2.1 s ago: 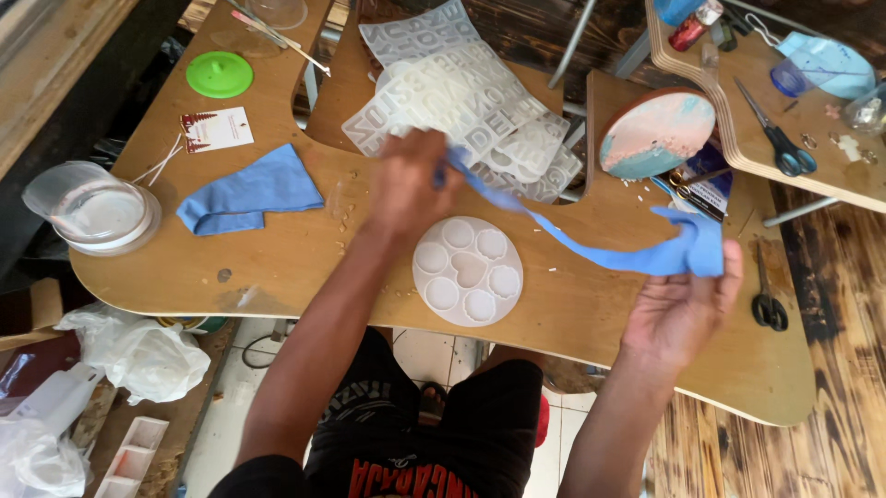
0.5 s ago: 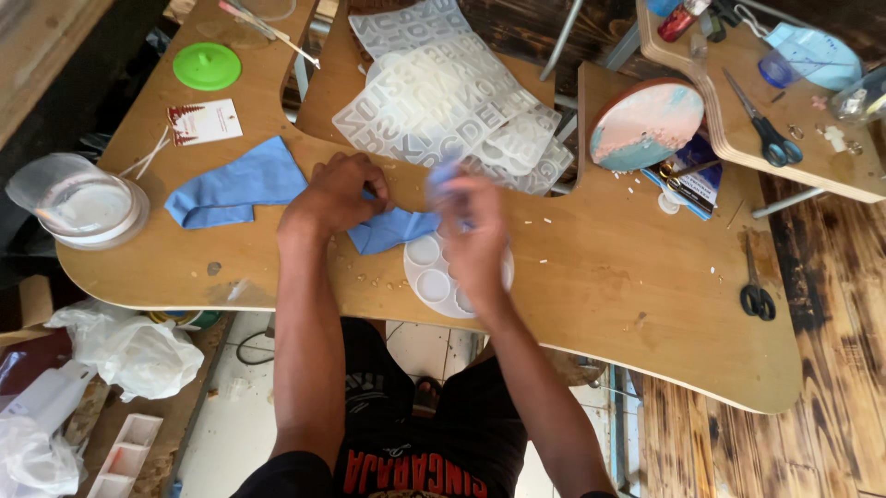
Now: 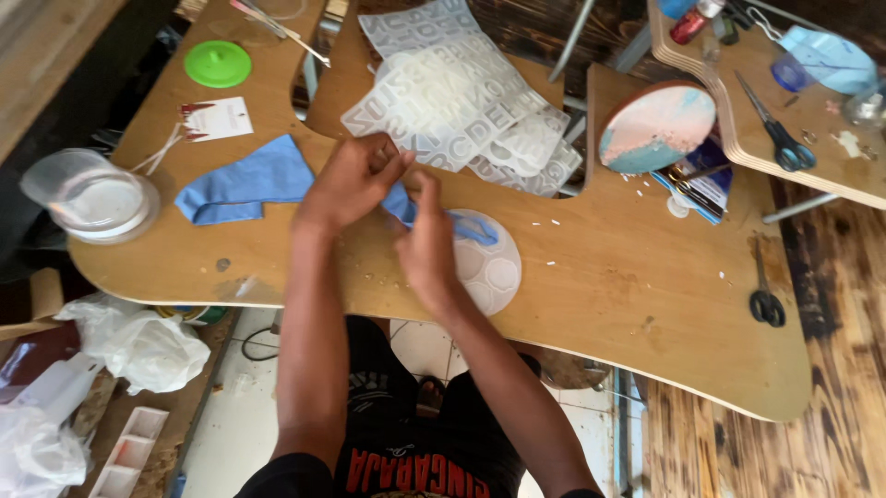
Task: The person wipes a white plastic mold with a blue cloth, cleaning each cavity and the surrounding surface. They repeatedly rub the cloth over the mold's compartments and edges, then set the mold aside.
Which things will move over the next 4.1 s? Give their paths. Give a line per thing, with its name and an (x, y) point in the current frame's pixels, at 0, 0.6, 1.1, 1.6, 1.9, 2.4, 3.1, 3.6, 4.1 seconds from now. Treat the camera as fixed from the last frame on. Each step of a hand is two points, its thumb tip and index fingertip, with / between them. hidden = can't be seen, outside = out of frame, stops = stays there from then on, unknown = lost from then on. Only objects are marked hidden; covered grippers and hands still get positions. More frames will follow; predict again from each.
blue cloth strip: (408, 210) (475, 219) (478, 256) (529, 230) (471, 248) (490, 315) (476, 240) (495, 196) (467, 244)
left hand: (398, 159)/(397, 162) (458, 202)/(447, 200) (453, 214)/(450, 209) stops
right hand: (393, 222)/(412, 178) (480, 253)/(463, 201) (495, 311)/(454, 272) (542, 258)/(539, 209) (477, 297)/(465, 237) (517, 348)/(499, 308) (455, 269)/(472, 230) (505, 231)/(487, 207) (472, 282)/(442, 243)

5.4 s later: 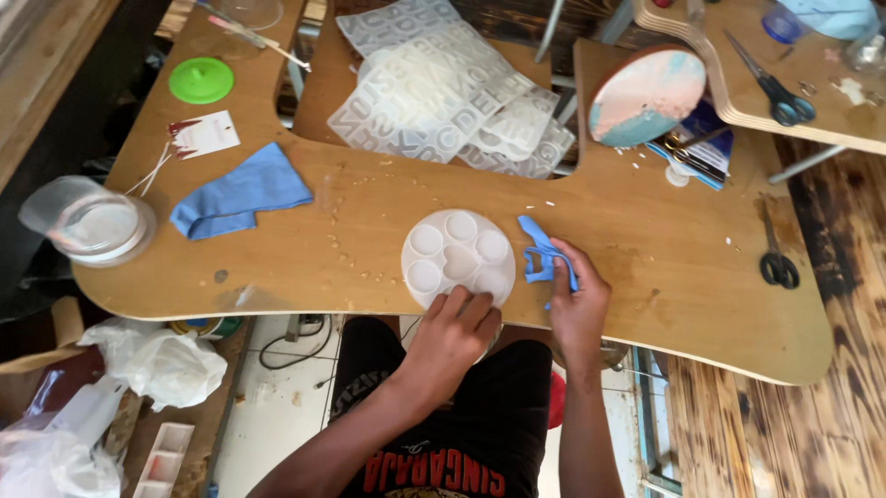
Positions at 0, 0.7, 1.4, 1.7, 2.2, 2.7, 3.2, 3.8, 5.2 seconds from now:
round white plastic mold: (458, 263) (478, 265) stops
blue cloth strip: (543, 255) (553, 248) (537, 258) (488, 247) (477, 261) (473, 276) (509, 297) (450, 303) (490, 240)
left hand: (493, 323)/(493, 316) (434, 236)/(437, 217) (481, 311)/(446, 235) (482, 300)/(447, 236) (481, 304)/(447, 234) (463, 283)/(455, 236) (450, 273)/(454, 235) (444, 275)/(457, 236) (451, 274)/(463, 253)
right hand: (561, 259)/(553, 238) (569, 251)/(568, 228) (551, 257)/(541, 242) (510, 260)/(491, 239) (495, 298)/(466, 280) (510, 310)/(482, 290) (530, 308)/(512, 289) (491, 325)/(455, 306) (513, 260)/(485, 251)

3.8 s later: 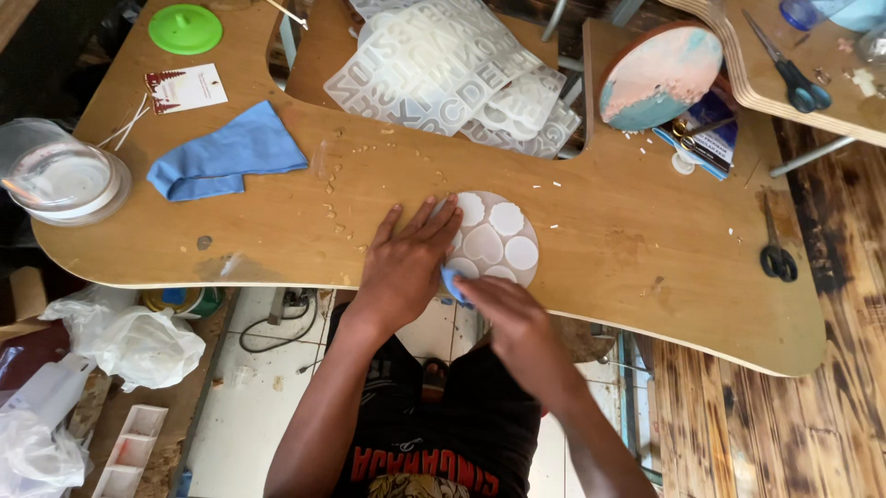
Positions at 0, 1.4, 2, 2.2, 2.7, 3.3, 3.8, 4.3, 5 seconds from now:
blue cloth strip: (454, 284) (497, 220) (508, 207) (446, 207) (466, 232) (448, 241) (456, 229) (475, 224) (507, 226)
left hand: (446, 255)/(461, 216) (454, 255)/(468, 233) (461, 254)/(458, 250) (460, 252)/(456, 249) (452, 251)/(435, 244) (452, 258)/(418, 215) (458, 256)/(450, 245) stops
right hand: (496, 308)/(460, 287) (521, 242)/(491, 232) (528, 213)/(497, 198) (480, 220)/(451, 214) (503, 237)/(460, 230) (487, 243)/(452, 250) (487, 223)/(445, 211) (491, 217)/(471, 193) (506, 235)/(513, 194)

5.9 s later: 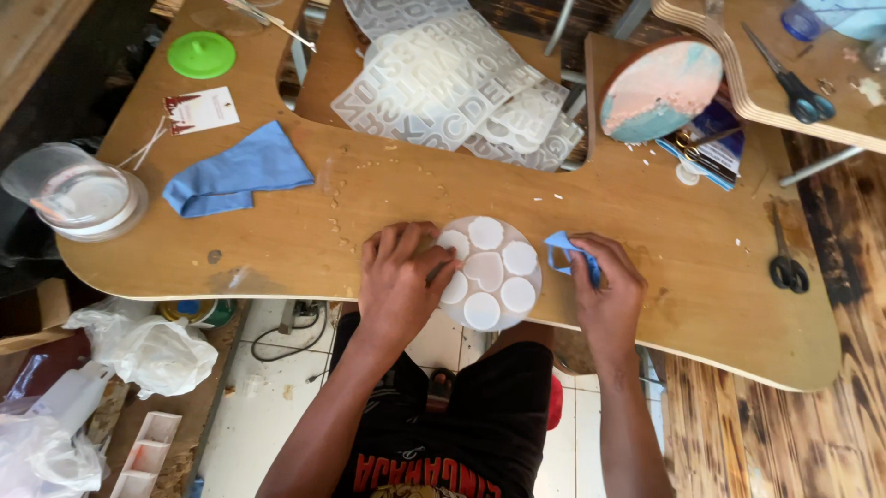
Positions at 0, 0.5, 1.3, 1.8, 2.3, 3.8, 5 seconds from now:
blue cloth strip: (569, 255) (538, 266) (557, 289) (517, 294) (518, 324) (514, 244) (501, 273)
left hand: (458, 266)/(452, 257) (458, 262)/(447, 258) (459, 263)/(446, 258) (455, 263)/(442, 260) (473, 295)/(471, 249) (471, 320)/(480, 263) (471, 315)/(479, 255)
right hand: (571, 253)/(563, 242) (546, 286)/(530, 275) (562, 298)/(539, 283) (525, 324)/(502, 297) (525, 318)/(514, 309) (519, 276)/(511, 261) (496, 329)/(484, 312)

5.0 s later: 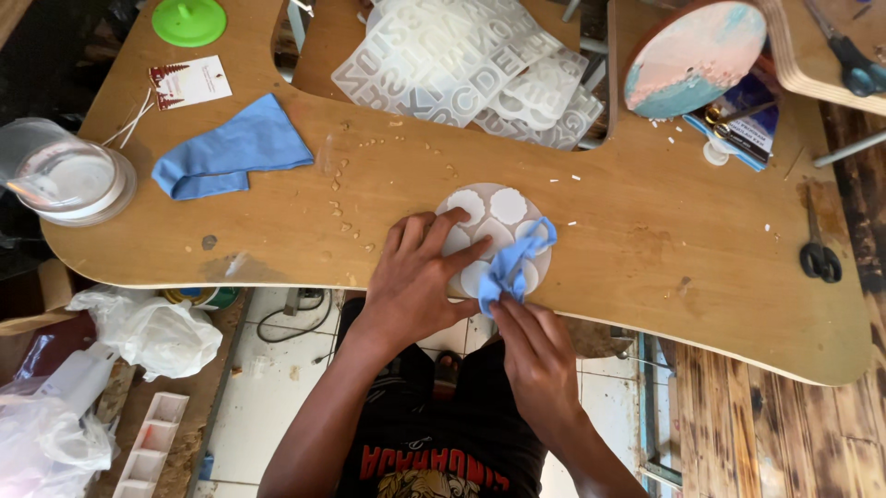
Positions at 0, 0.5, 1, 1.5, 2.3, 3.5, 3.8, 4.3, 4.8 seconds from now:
blue cloth strip: (512, 263) (507, 250) (497, 242) (485, 243) (485, 257) (478, 226) (455, 228) (445, 243) (474, 271)
left hand: (480, 306)/(489, 243) (483, 293)/(480, 236) (480, 297)/(474, 237) (481, 302)/(470, 233) (458, 299)/(472, 232) (485, 297)/(447, 197) (487, 292)/(445, 196) (479, 291)/(446, 192) (474, 303)/(463, 203)
right hand: (507, 323)/(493, 304) (509, 283)/(492, 259) (524, 254)/(503, 234) (489, 277)/(466, 256) (475, 296)/(452, 288) (510, 216)/(488, 198) (476, 251)/(450, 218) (478, 250)/(442, 234) (517, 307)/(476, 286)

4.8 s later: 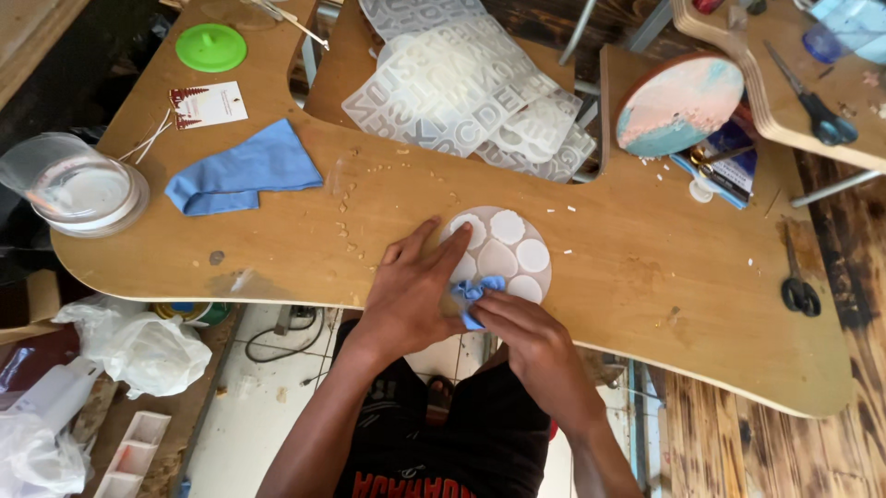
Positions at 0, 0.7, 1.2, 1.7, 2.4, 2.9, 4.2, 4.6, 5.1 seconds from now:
round white plastic mold: (496, 263) (496, 265) (494, 265) (495, 264) (493, 266) (493, 267) (504, 240) (509, 253) (537, 263)
blue cloth strip: (475, 295) (520, 300) (523, 260) (529, 266) (523, 263) (510, 236) (592, 276) (573, 290) (584, 313)
left hand: (474, 326)/(466, 229) (491, 313)/(472, 236) (485, 311)/(472, 232) (486, 313)/(471, 235) (484, 312)/(473, 234) (486, 315)/(476, 236) (459, 203)/(469, 212) (475, 224)/(485, 213) (486, 238)/(503, 208)
right hand: (515, 331)/(476, 310) (549, 341)/(515, 312) (548, 291)/(525, 256) (557, 269)/(525, 244) (553, 269)/(512, 236) (541, 275)/(503, 248) (614, 286)/(610, 258) (582, 291)/(571, 260) (587, 273)/(588, 263)

